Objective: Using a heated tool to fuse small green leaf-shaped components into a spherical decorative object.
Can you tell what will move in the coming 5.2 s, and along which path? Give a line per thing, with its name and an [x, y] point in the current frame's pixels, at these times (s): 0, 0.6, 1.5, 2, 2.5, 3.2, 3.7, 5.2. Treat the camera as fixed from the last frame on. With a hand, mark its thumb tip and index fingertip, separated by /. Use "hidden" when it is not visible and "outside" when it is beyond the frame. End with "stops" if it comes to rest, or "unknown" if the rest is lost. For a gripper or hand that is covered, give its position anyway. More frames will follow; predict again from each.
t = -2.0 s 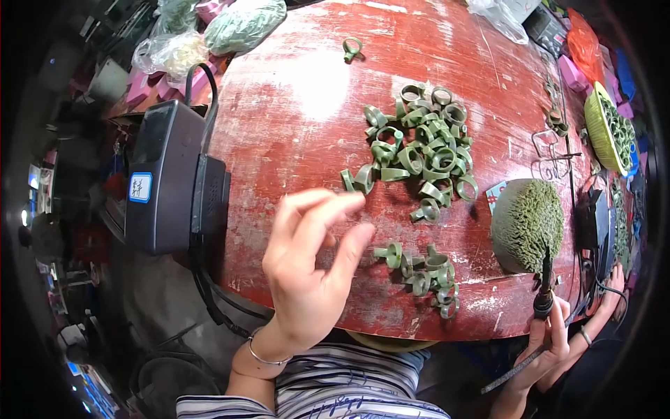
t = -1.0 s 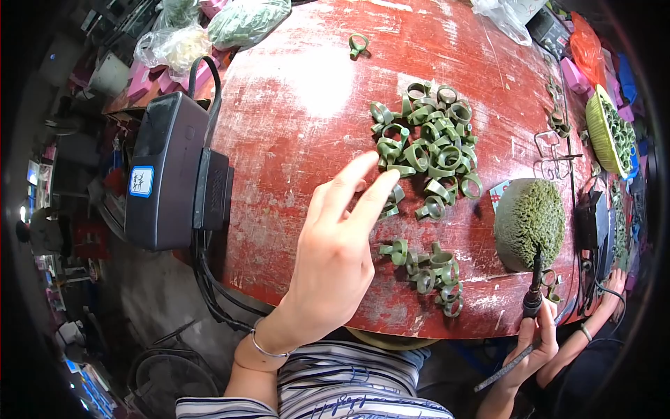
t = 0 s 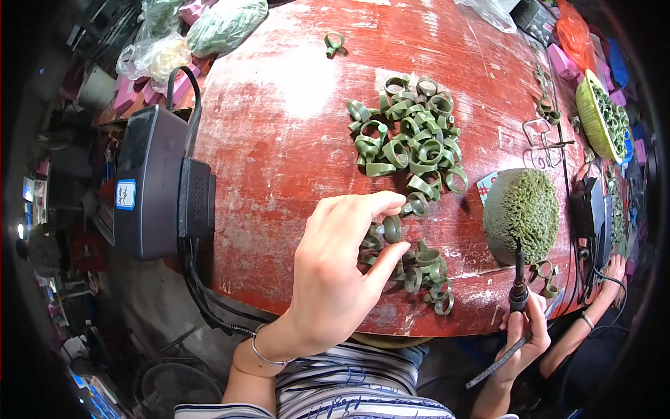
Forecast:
black soldering iron: [518, 292] [519, 293] [519, 291] [520, 289] [519, 288] [519, 288] [518, 287] [562, 297]
green ring with stem: [390, 228] [399, 231] [412, 235] hidden hidden hidden hidden hidden
green ring with stem: [415, 205] [427, 206] [419, 201] [419, 222] stops
green ring with stem: hidden hidden hidden hidden [408, 220] [398, 204] stops
left hand: [398, 242]/[397, 202] [418, 218]/[427, 197] [397, 213]/[421, 204] [404, 249]/[412, 222] [381, 209]/[381, 175] [374, 213]/[382, 203] [358, 164]/[360, 170] [448, 275]/[418, 242]
right hand: [514, 312]/[524, 290] [515, 312]/[525, 288] [518, 310]/[524, 289] [517, 308]/[525, 286] [516, 307]/[524, 287] [516, 307]/[525, 286] [517, 306]/[526, 286] [563, 334]/[574, 300]

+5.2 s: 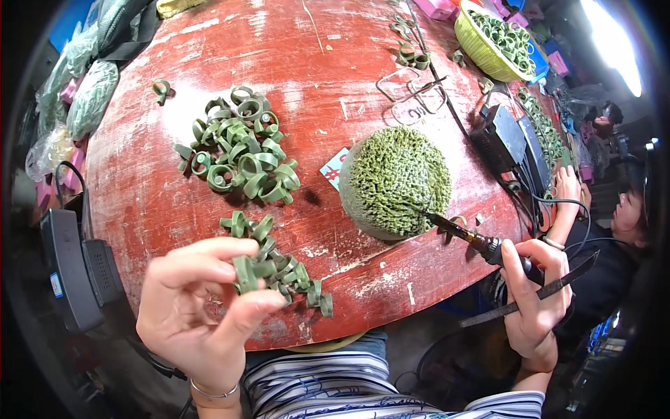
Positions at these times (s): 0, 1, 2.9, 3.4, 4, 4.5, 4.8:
black soldering iron: [492, 249] [463, 300] [450, 257] [451, 246] [456, 244] stops
green ring with stem: [248, 273] [321, 282] hidden hidden hidden hidden hidden
green ring with stem: [221, 177] [221, 177] [221, 177] [214, 178] [235, 214] hidden hidden
left hand: [281, 288]/[227, 266] [321, 302]/[305, 259] [201, 216]/[196, 190] [216, 196]/[206, 182] [230, 240]/[227, 209] [220, 202]/[227, 183] [222, 216]/[219, 192]
right hand: [514, 285]/[506, 250] [489, 319]/[484, 298] [460, 276]/[465, 245] [461, 265]/[461, 238] [463, 265]/[466, 236] [463, 266]/[466, 237] [468, 263]/[469, 236]

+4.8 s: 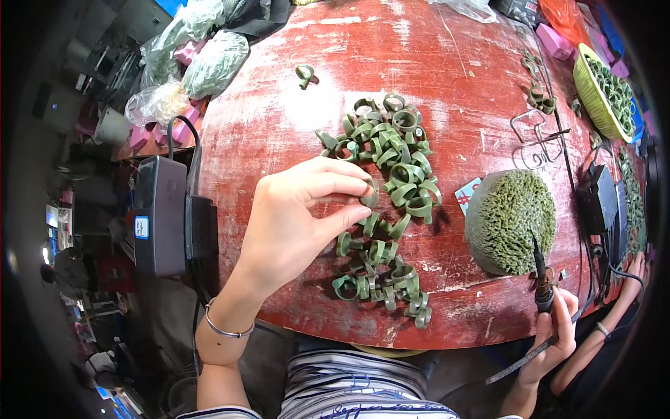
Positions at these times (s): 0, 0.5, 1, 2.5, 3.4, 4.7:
black soldering iron: [544, 294] [560, 301] [566, 304] [539, 350] [558, 340] [560, 305]
green ring with stem: [368, 193] [408, 272] [453, 312] [463, 310] [462, 307] hidden
left hand: [360, 209]/[365, 187] [404, 295]/[386, 233] [448, 331]/[462, 290] [446, 332]/[471, 291] [443, 327]/[464, 283] [396, 223]/[403, 207]
right hand: [545, 316]/[555, 291] [557, 326]/[575, 302] [575, 341]/[580, 309] [546, 367]/[557, 351] [561, 360]/[576, 336] [564, 324]/[576, 300]

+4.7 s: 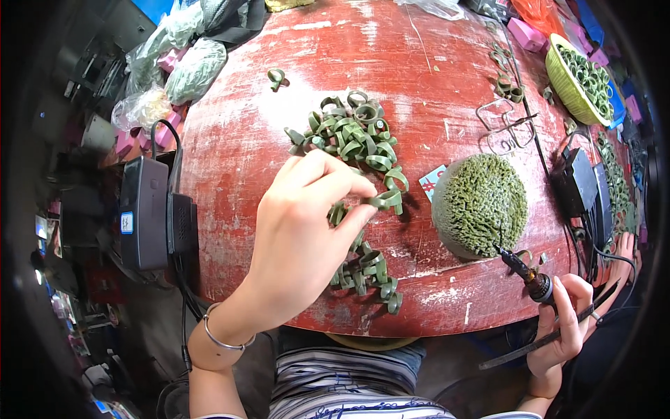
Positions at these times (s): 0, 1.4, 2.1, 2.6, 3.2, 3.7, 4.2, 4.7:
black soldering iron: [537, 285] [536, 326] [523, 326] [528, 327] [550, 282] [547, 280] [548, 288] [550, 293]
green ring with stem: [385, 200] [432, 294] [430, 293] [435, 288] [272, 212] [270, 217] stops
green ring with stem: hidden [392, 198] [392, 198] [392, 198] [392, 198] [392, 198] [397, 197] [426, 286]
left hand: [357, 210]/[361, 193] [429, 316]/[438, 275] [426, 312]/[439, 273] [428, 310]/[440, 268] [288, 230]/[271, 199] [318, 216]/[308, 186] [395, 217]/[388, 213] [425, 294]/[423, 281]
right hand: [544, 304]/[555, 279] [547, 341]/[554, 324] [532, 344]/[541, 328] [535, 343]/[544, 328] [557, 309]/[567, 283] [553, 304]/[566, 277] [553, 312]/[565, 287] [554, 314]/[567, 291]

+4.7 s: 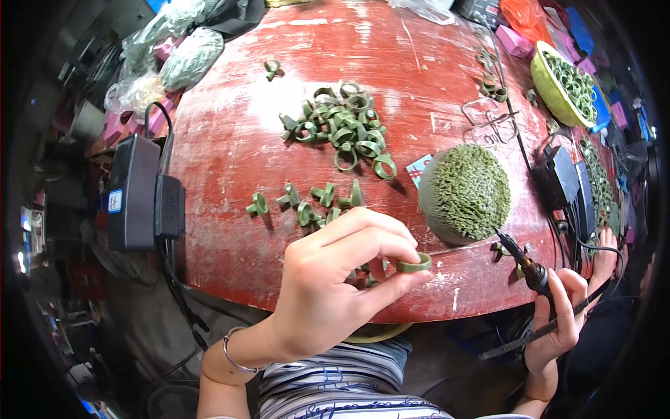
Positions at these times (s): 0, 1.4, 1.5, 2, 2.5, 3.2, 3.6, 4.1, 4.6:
black soldering iron: [534, 274] [515, 309] [514, 309] [513, 310] [525, 307] [526, 268] [524, 251] [515, 251] [510, 248]
green ring with stem: [412, 263] [425, 279] [424, 279] [424, 278] [422, 273] [269, 239] hidden hidden hidden
green ring with stem: [384, 167] [384, 167] [384, 167] [384, 167] [384, 167] [384, 167] [384, 167] [405, 186] [384, 229]
left hand: [412, 271]/[410, 256] [403, 299]/[420, 256] [402, 298]/[420, 257] [403, 297]/[419, 257] [408, 295]/[418, 249] [268, 256]/[254, 229] [340, 203]/[352, 179] [384, 200]/[399, 186] [347, 210]/[355, 190]
right hand: [539, 294]/[551, 271] [528, 327]/[533, 307] [528, 328]/[533, 308] [525, 329]/[530, 308] [533, 322]/[544, 301] [535, 290]/[542, 265] [533, 272]/[541, 247] [525, 270]/[532, 245] [519, 267]/[528, 243]

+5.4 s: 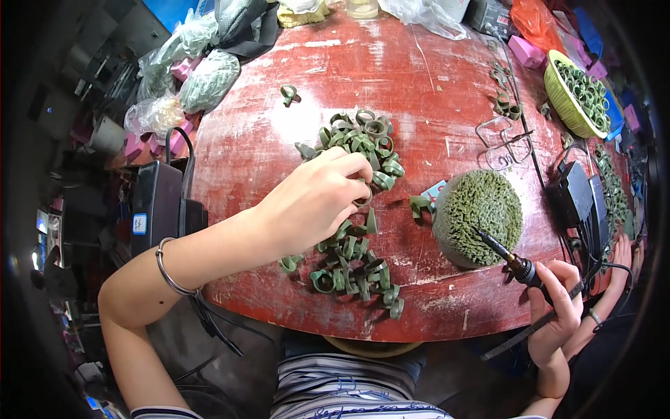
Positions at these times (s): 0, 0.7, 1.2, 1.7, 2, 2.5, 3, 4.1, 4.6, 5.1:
green ring with stem: [362, 194] [381, 243] [391, 249] stops
green ring with stem: [383, 180] [383, 180] [386, 179] [372, 189] stops
green ring with stem: hidden hidden hidden hidden [365, 155] [359, 183] [351, 189] [351, 189] [351, 189] hidden
green ring with stem: hidden hidden hidden hidden hidden hidden hidden hidden [372, 158] [388, 161]
left hand: [355, 208]/[357, 201] [372, 255]/[383, 243] [378, 195]/[373, 184] [360, 145]/[362, 141] [364, 163]/[361, 152] [354, 190]/[346, 180] [321, 146]/[326, 140] [382, 163]/[396, 159] [370, 150]/[374, 138] [373, 175]/[378, 151]
right hand: [530, 290]/[541, 265] [533, 293]/[546, 269] [532, 297]/[546, 273] [535, 294]/[549, 270] [536, 295]/[551, 271] [534, 296]/[548, 271] [529, 292]/[545, 267] [524, 298]/[543, 270] [524, 294]/[542, 264] [514, 289]/[532, 254]

